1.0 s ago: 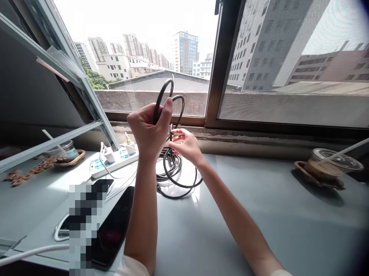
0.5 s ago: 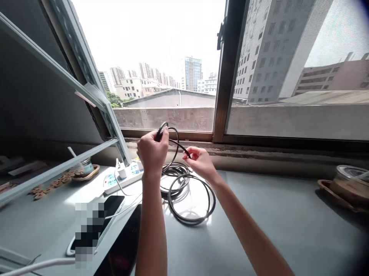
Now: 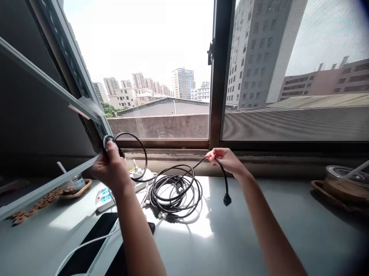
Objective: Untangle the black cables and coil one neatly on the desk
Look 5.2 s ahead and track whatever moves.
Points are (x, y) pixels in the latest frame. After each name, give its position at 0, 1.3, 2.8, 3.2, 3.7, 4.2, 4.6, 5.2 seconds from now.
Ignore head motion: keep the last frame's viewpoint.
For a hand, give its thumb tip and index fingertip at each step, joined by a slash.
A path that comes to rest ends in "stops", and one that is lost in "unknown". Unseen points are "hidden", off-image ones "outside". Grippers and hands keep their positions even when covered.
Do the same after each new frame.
black HDMI cable: (170, 172) (153, 173) (206, 171) (213, 176) (194, 197) (209, 197) (236, 196) (212, 158)
left hand: (110, 141)/(114, 162) (82, 138)/(112, 185) (179, 136)/(169, 158) (177, 133)/(182, 143) (168, 135)/(175, 135) unknown
right hand: (208, 156)/(215, 159) (196, 159)/(189, 163) (230, 142)/(224, 148) (221, 157)/(221, 159) (197, 221)/(193, 226) unknown

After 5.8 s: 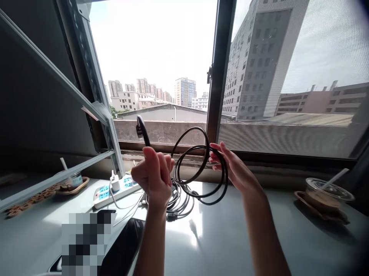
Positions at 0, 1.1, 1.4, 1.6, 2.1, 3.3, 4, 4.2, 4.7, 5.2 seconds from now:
black HDMI cable: (193, 163) (235, 156) (230, 154) (232, 153) (214, 167) (225, 159) (219, 164) (223, 166) (218, 197) (217, 199)
left hand: (150, 150)/(161, 185) (208, 148)/(205, 146) (213, 152)/(208, 154) (212, 148)/(217, 155) (208, 160)/(202, 167) (213, 151)/(200, 169) (203, 141)/(200, 166) (212, 150)/(204, 169) (205, 192)/(203, 184) (190, 169)/(189, 172)
right hand: (218, 142)/(209, 147) (247, 162)/(251, 148) (250, 163)/(258, 152) (255, 161)/(264, 150) (220, 157)/(217, 138) (234, 156)/(239, 160) (232, 152)/(227, 132) (234, 150)/(227, 135) (221, 185)/(224, 186) (220, 179)/(223, 175)

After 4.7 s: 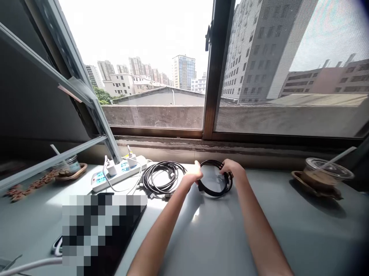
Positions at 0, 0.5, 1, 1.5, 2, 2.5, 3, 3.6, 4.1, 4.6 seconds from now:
black HDMI cable: (164, 179) (164, 179) (164, 179) (164, 179) (163, 181) (154, 167) (167, 149) (190, 161) (235, 175) (195, 160)
left hand: (201, 174)/(200, 167) (185, 153)/(185, 155) (171, 158)/(167, 159) unknown
right hand: (218, 167)/(221, 168) (217, 161)/(220, 157) (217, 150)/(218, 149) (214, 151)/(216, 151) (216, 149)/(218, 149) (201, 151)/(203, 143) (198, 150)/(198, 150) (224, 121)/(219, 131) (244, 119)/(234, 126) unknown

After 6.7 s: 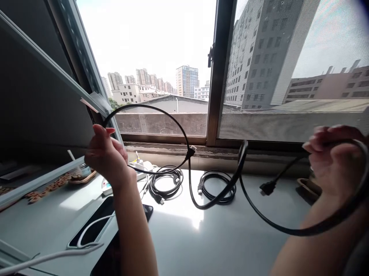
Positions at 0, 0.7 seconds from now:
black HDMI cable: (222, 176) (197, 155)
left hand: (106, 125)/(118, 138) (128, 122)/(144, 132)

